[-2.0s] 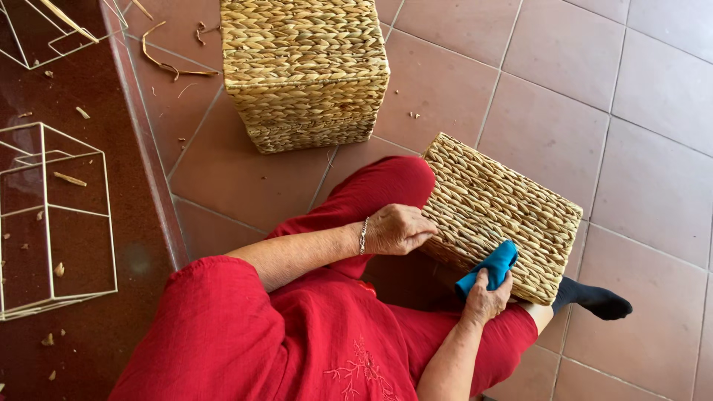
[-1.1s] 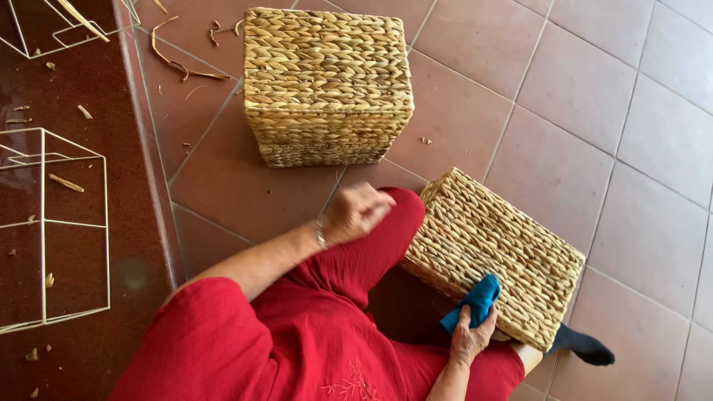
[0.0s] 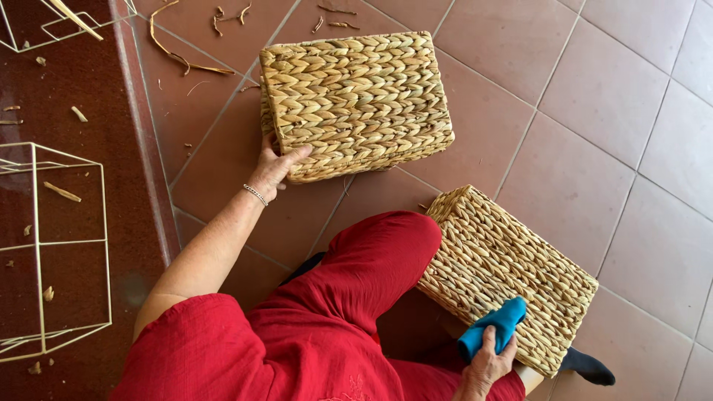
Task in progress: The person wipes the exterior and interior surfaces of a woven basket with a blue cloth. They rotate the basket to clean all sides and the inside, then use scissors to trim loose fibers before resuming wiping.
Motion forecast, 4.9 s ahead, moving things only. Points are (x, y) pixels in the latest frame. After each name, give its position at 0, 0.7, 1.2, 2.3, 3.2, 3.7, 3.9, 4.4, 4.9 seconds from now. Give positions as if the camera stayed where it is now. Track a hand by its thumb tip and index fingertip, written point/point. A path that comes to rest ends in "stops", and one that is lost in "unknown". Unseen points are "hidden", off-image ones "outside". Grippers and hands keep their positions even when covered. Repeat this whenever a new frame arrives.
blue cloth: (495, 326) (464, 147) (433, 151) (630, 397) (580, 364) (543, 314) (581, 344) (590, 347) (591, 348)
woven rectangular basket: (359, 106) (357, 108) (357, 126) (522, 272) (534, 280) (547, 278) stops
woven rectangular basket: (266, 114) (266, 114) (266, 114) (266, 114) (266, 114) (328, 126) (333, 128) (332, 156) (334, 149)
left hand: (308, 151)/(277, 133) (312, 146)/(299, 122) (325, 164)/(303, 121) (460, 255)/(467, 223) (390, 167)/(390, 159) (300, 125)/(266, 121) (310, 133)/(282, 129) (295, 202)/(273, 203) (355, 160)/(358, 160)
right hand: (493, 324)/(511, 323) (473, 152)/(467, 142) (435, 143)/(440, 133) outside (566, 370)/(605, 377) (535, 321)/(569, 315) (575, 351)/(606, 349) (581, 359)/(610, 353) (581, 362)/(614, 359)

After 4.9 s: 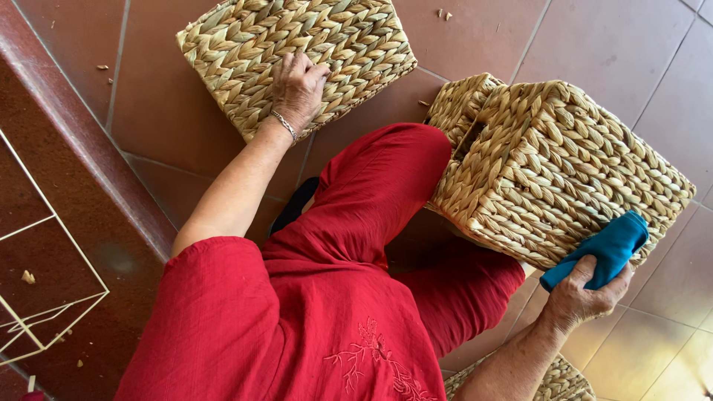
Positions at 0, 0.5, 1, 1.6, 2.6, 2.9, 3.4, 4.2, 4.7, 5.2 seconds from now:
blue cloth: (602, 250) (595, 249) (589, 235) (595, 230) (553, 181) (495, 132) (330, 80) (425, 80) (574, 89) (633, 198)
woven rectangular basket: (296, 61) (294, 41) (294, 41) (294, 41) (298, 48) (292, 37) (298, 84) (287, 91) (329, 32) (617, 271)
left hand: (329, 66)/(334, 64) (326, 66)/(330, 69) (324, 49)/(326, 40) (327, 45)/(326, 38) (241, 31)/(193, 3) (261, 101)/(204, 72) (263, 155)/(220, 120) (279, 154)/(255, 115) (160, 67)/(135, 34) (532, 222)/(568, 131)
right hand: (589, 263)/(625, 258) (581, 262)/(614, 260) (572, 246)/(602, 245) (580, 240)/(616, 239) (547, 191)/(585, 173) (492, 143)/(519, 115) (327, 109)/(340, 66) (418, 68)/(422, 59) (564, 188)/(633, 77) outside

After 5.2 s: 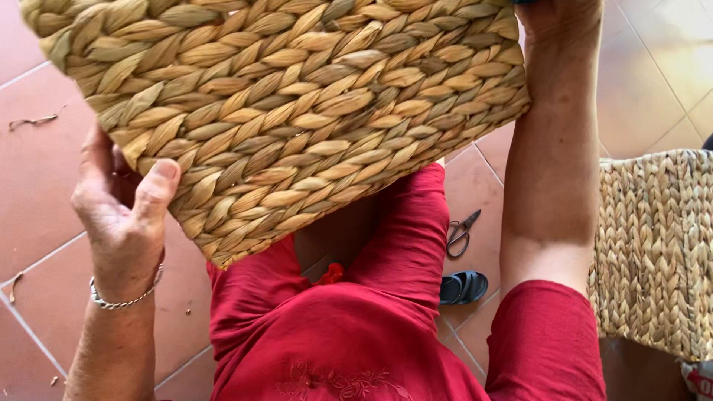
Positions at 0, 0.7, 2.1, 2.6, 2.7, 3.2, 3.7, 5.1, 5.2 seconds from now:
blue cloth: (288, 62) (433, 36) hidden hidden (437, 41) (408, 57) (520, 63) (354, 92) (346, 96)
woven rectangular basket: (290, 111) (302, 103) hidden (324, 163) (318, 153) (326, 92) (350, 6) hidden hidden
left hand: (159, 163)/(123, 106) (209, 140)/(194, 117) unknown
right hand: outside (490, 54)/(502, 39) unknown

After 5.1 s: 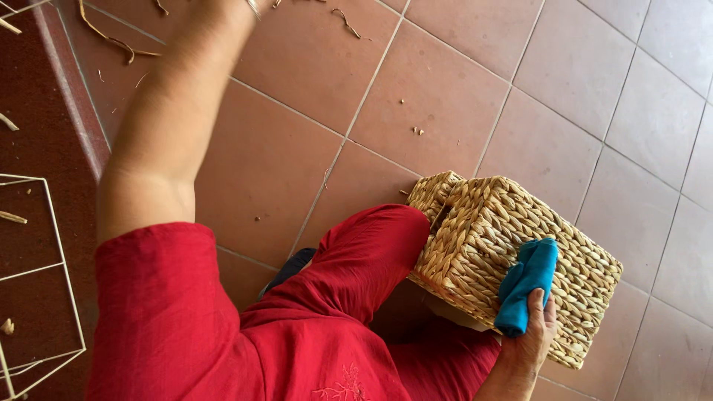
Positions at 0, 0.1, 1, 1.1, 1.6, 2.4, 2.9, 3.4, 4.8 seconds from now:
blue cloth: (527, 283) (524, 281) (433, 227) (438, 230) (542, 246) (472, 277) (551, 353) (451, 304) (608, 337)
woven rectangular basket: (518, 267) (518, 267) (508, 279) (509, 281) (495, 284) (497, 290) (493, 279) (494, 274) (505, 295)
right hand: (541, 291)/(541, 277) (535, 285)/(536, 273) (425, 256)/(447, 238) (432, 261)/(459, 244) (529, 249)/(542, 248) (454, 304)/(481, 290) (533, 358)/(567, 367) (438, 326)/(462, 319) (585, 334)/(618, 353)

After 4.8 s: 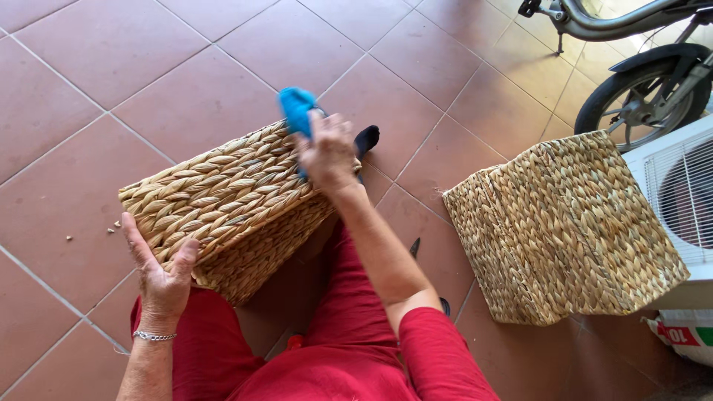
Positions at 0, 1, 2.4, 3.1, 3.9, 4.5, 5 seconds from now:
blue cloth: (299, 116) (131, 207) (332, 132) (265, 147) (255, 138) (141, 228) (375, 150)
woven rectangular basket: (234, 195) (252, 175) (245, 188) (251, 187) (248, 186) (250, 179) (243, 182)
left hand: (197, 244)/(124, 215) (204, 250)/(149, 219) (204, 259)/(141, 223) (203, 259)/(141, 223) (200, 256)/(140, 221) (202, 254)/(168, 223) (210, 256)/(160, 230)
right hand: (295, 133)/(315, 112) (143, 246)/(155, 212) (327, 141)/(344, 123) (270, 169)/(280, 143) (265, 158)/(279, 140) (167, 251)/(164, 229) (373, 150)/(382, 138)

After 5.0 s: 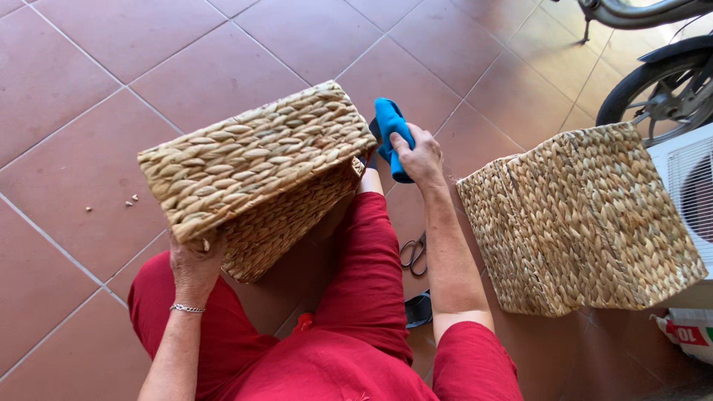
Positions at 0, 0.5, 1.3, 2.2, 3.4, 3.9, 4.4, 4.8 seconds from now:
blue cloth: (392, 134) (364, 138) (305, 191) (366, 163) (367, 159) (365, 154) (308, 176) (308, 175)
woven rectangular basket: (258, 162) (251, 160) (257, 173) (253, 170) (254, 172) (248, 167) stops
left hand: (224, 234)/(176, 206) (202, 232)/(197, 229) (206, 219)/(196, 217) (307, 218)/(295, 202) (295, 221)/(290, 205) (297, 216)/(295, 212) stops
right hand: (391, 134)/(400, 122) (375, 133)/(363, 126) (306, 209)/(317, 183) (368, 172)/(380, 154) (363, 166)/(378, 150) (362, 166)/(379, 146) (308, 191)/(320, 163) (307, 190)/(320, 163)

